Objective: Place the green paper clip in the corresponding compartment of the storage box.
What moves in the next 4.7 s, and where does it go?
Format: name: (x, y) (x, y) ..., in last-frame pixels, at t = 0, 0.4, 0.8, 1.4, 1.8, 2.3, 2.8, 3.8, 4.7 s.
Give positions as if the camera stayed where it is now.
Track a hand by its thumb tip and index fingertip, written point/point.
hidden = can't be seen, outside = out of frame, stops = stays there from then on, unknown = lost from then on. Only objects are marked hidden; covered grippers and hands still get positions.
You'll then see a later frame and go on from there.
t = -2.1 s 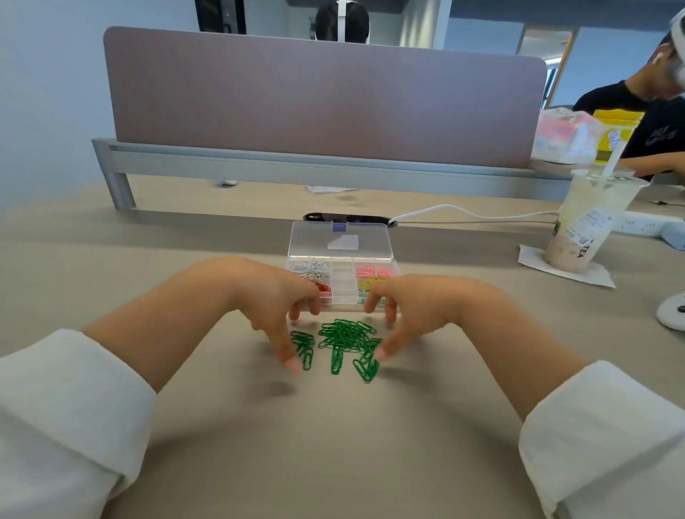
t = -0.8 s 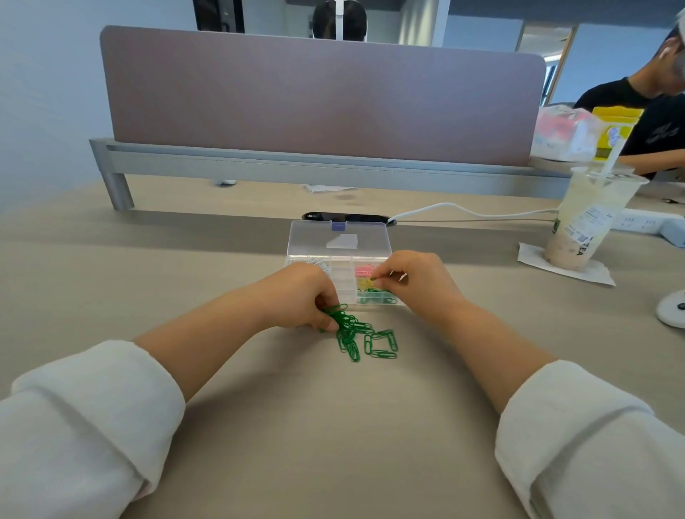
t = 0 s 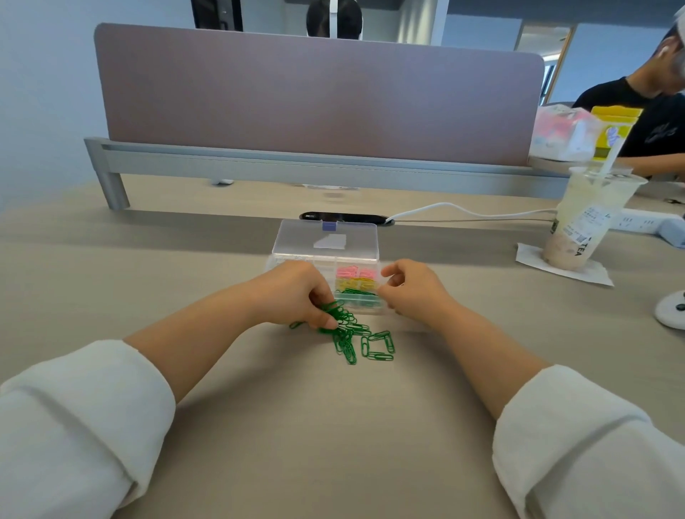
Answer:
bunch of green paper clips: (335, 312) (358, 265) (355, 288) (349, 292) stops
cluster of green paper clips: (354, 341) (354, 341) (354, 341) (354, 341) (354, 341) (345, 341) (340, 334) (336, 338) (337, 341)
left hand: (340, 323)/(336, 321) (362, 276)/(353, 277) (345, 290)/(350, 283) (336, 281)/(353, 285) (308, 331)/(325, 310) (324, 352)/(331, 330) (326, 353)/(339, 314) (327, 330)/(328, 327) (345, 281)/(347, 281)
right hand: (379, 285)/(381, 272) (368, 290)/(371, 276) (365, 289)/(369, 276) (369, 284)/(359, 283) (376, 286)/(350, 291) (361, 353)/(353, 329) (335, 357)/(338, 315) (350, 287)/(346, 276) (369, 265)/(366, 269)

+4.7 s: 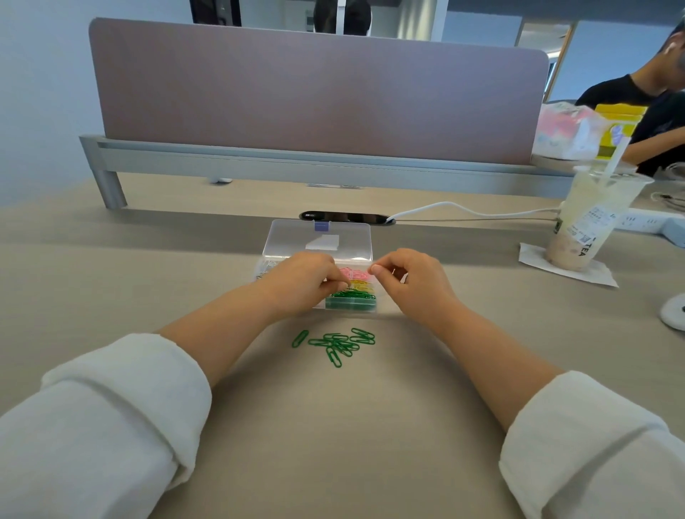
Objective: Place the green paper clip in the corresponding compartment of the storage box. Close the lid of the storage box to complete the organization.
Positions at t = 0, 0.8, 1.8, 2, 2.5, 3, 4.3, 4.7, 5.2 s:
bunch of green paper clips: (351, 297) (351, 297) (351, 297) (351, 297) (351, 297) (351, 297) (351, 297) (339, 286) (337, 286)
single green paper clip: hidden hidden (366, 339) (366, 339) (364, 338) (361, 278) hidden hidden hidden
left hand: (347, 282)/(348, 282) (316, 348)/(320, 341) (336, 342)/(333, 334) (338, 342)/(335, 335) (333, 340)/(344, 332) (333, 341)/(337, 333) (338, 266)/(340, 264) (272, 238)/(259, 229) (260, 209)/(274, 218)
right hand: (371, 266)/(368, 270) (342, 338)/(337, 327) (362, 285)/(357, 279) (358, 282)/(359, 282) (365, 339)/(372, 340) (366, 278)/(368, 279) (341, 296)/(343, 290) (320, 306)/(339, 282) (322, 309)/(346, 288)

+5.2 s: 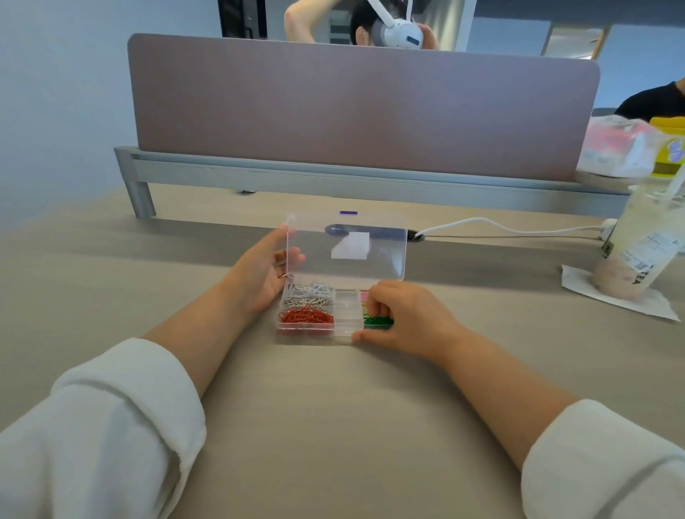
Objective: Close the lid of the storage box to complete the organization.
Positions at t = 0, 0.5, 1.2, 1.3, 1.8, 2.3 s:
clear plastic storage box: (341, 305) (353, 300) (355, 302) (355, 303) (360, 294) (376, 251)
bunch of green paper clips: (378, 322) (384, 313) (386, 313) (386, 313) (387, 306) (397, 261)
left hand: (290, 227)/(303, 236) (320, 252)/(331, 264) (326, 321)/(338, 304) (327, 322)/(338, 304) (335, 302)/(345, 291) (363, 282)/(350, 249)
right hand: (352, 336)/(378, 314) (350, 313)/(372, 248) (359, 305)/(358, 304) (356, 319)/(356, 306) (379, 310)/(381, 291) (392, 283)/(407, 253)

